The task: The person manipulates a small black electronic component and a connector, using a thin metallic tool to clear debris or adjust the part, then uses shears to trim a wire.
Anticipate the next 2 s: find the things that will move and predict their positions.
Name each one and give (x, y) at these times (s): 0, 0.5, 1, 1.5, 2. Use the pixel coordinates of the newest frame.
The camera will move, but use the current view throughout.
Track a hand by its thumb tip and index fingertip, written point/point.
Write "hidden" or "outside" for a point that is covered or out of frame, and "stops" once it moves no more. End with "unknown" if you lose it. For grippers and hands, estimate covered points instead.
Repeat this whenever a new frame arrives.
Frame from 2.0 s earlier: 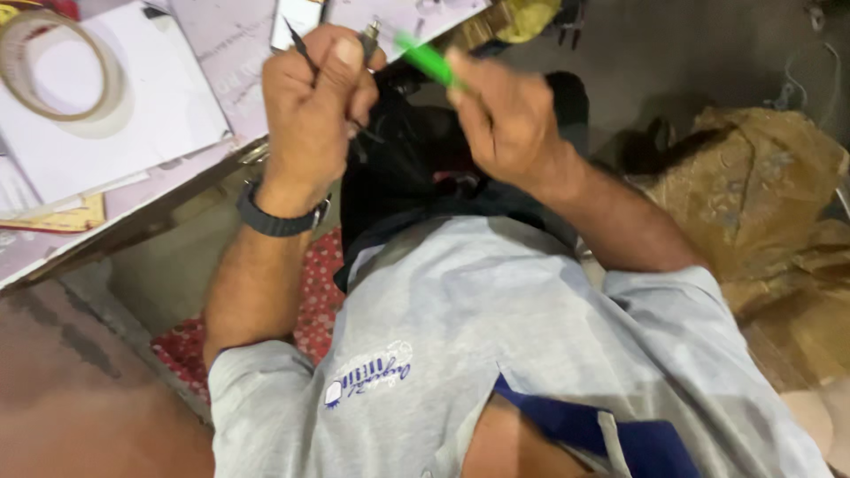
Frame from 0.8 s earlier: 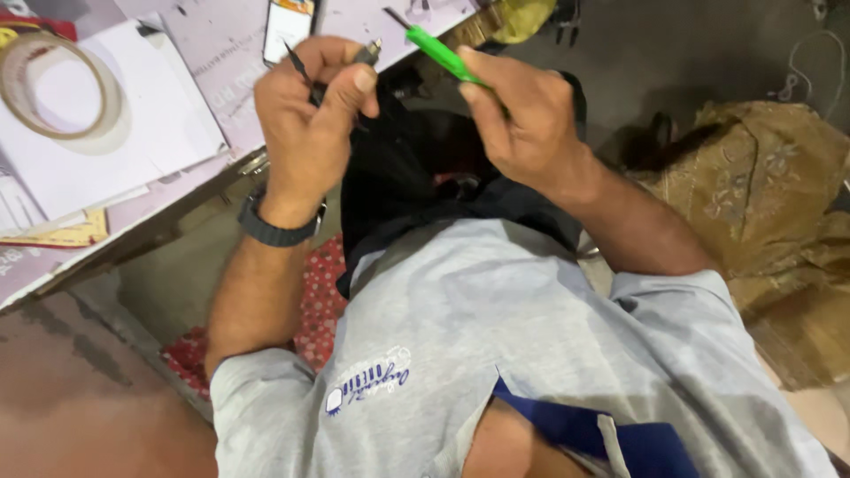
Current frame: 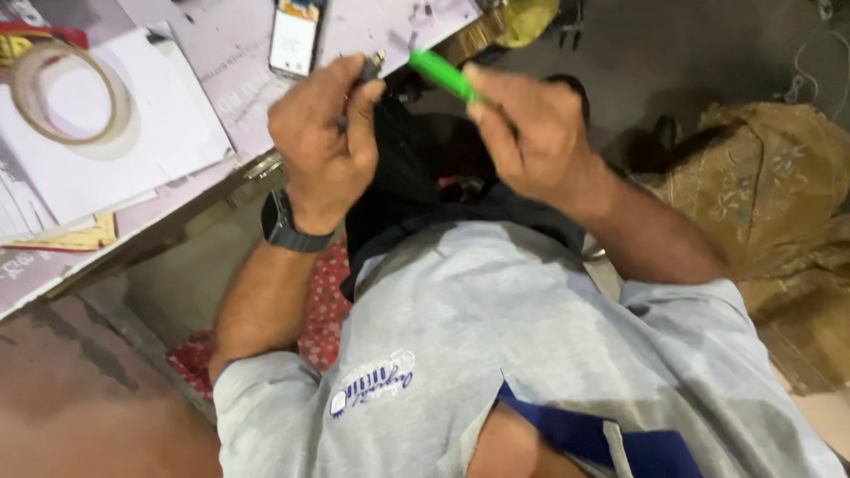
green utility knife: (441, 73) (428, 72) (431, 86) (425, 72) (428, 89)
thin pointed metal tool: (322, 110) (320, 112) (299, 81) (295, 54) (302, 63)
left hand: (375, 77)/(359, 61) (369, 73)/(370, 65) (347, 70)/(376, 100) (341, 62)/(372, 104) (342, 62)/(370, 104)

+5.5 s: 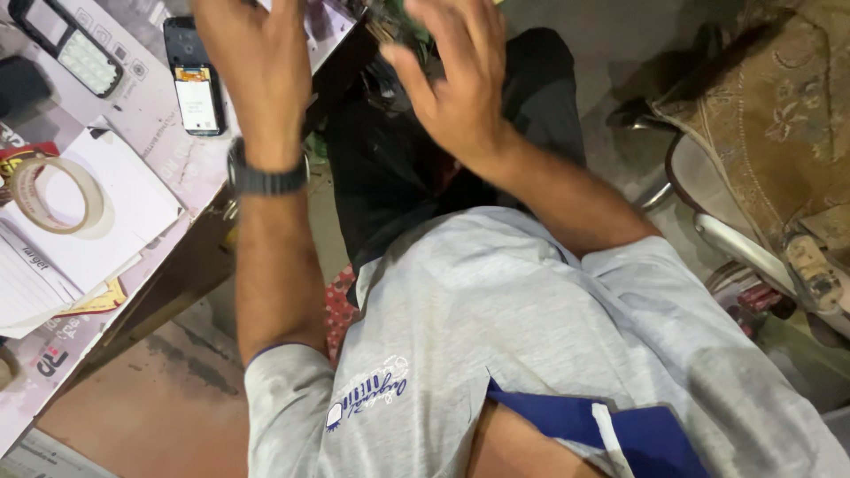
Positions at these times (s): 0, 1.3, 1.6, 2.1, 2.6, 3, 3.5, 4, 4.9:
black connector with metal tip: hidden (337, 129) (338, 129) (337, 136) (335, 137) (334, 137) (340, 147) (339, 150) (312, 89)
thin pointed metal tool: hidden (254, 106) (257, 108) (251, 115) (253, 114) (251, 115) (265, 121) (266, 114) (211, 54)
left hand: outside (269, 114)/(268, 92) (269, 115)/(274, 89) (267, 120)/(277, 98) (270, 121)/(279, 100) (271, 123)/(275, 103) (287, 126)/(285, 112) (273, 124)/(288, 97) (230, 44)/(239, 17)
right hand: (398, 50)/(420, 20) (377, 146)/(368, 130) (379, 150)/(370, 132) (376, 154)/(366, 138) (373, 155)/(365, 142) (373, 155)/(364, 144) (373, 159)/(356, 161) (367, 168)/(354, 164) (328, 108)/(348, 89)

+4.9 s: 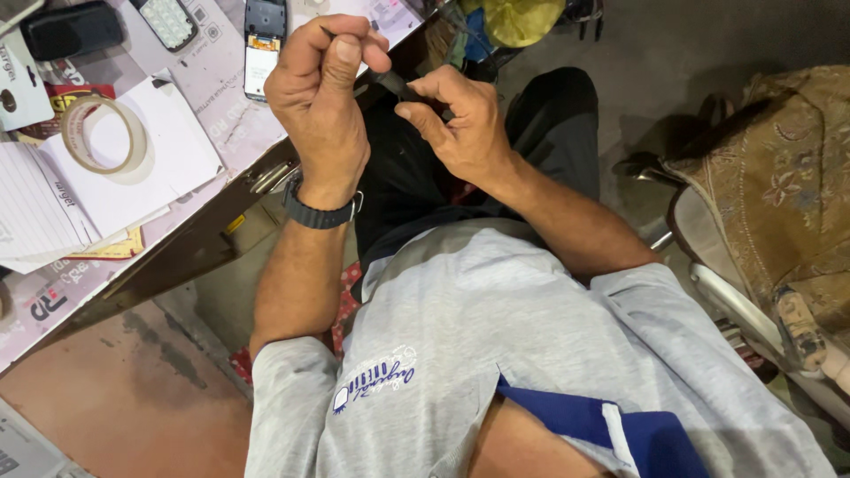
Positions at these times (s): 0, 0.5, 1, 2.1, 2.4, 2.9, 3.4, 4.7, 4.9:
black connector with metal tip: (396, 85) (397, 86) (384, 109) (379, 128) (385, 121) (390, 107) (393, 100) (393, 107) (402, 112)
thin pointed metal tool: (331, 35) (331, 33) hidden hidden hidden (325, 56) hidden hidden hidden
left hand: (351, 28)/(362, 9) (351, 43)/(365, 24) (316, 42)/(335, 39) (298, 63)/(321, 129) (286, 60)/(328, 114) (347, 61)/(368, 40) (369, 57)/(390, 46) (364, 65)/(376, 48) (386, 68)/(385, 52)
right hand: (397, 108)/(417, 94) (397, 108)/(416, 95) (405, 124)/(389, 121) (379, 147)/(386, 122) (385, 135)/(390, 119) (395, 115)/(391, 101) (397, 113)/(384, 90) (391, 118)/(386, 112) (391, 121)/(383, 118)

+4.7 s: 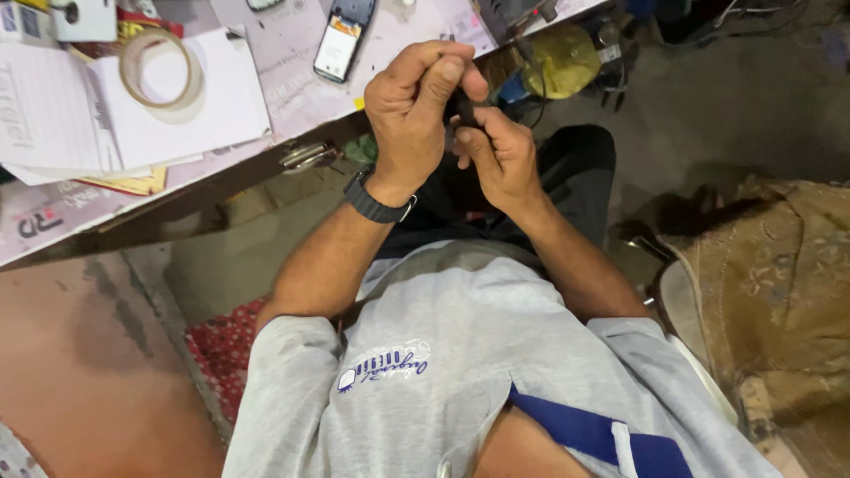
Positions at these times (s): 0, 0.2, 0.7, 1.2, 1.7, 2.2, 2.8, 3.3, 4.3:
black connector with metal tip: (462, 109) (468, 116) (461, 118) (465, 127) hidden hidden hidden hidden (466, 116)
left hand: (454, 63)/(467, 51) (469, 72)/(470, 58) (460, 70)/(478, 71) (460, 60)/(478, 63) (461, 39)/(479, 54) (466, 46)/(482, 62) (473, 49)/(486, 66) (465, 56)/(479, 61) (467, 46)/(483, 41)
right hand: (454, 119)/(448, 113) (455, 122)/(444, 118) (450, 123)/(443, 128) (457, 128)/(444, 113) (455, 138)/(445, 132) (453, 142)/(445, 135) (455, 143)/(446, 144) (457, 138)/(450, 135) (459, 140)/(456, 132)

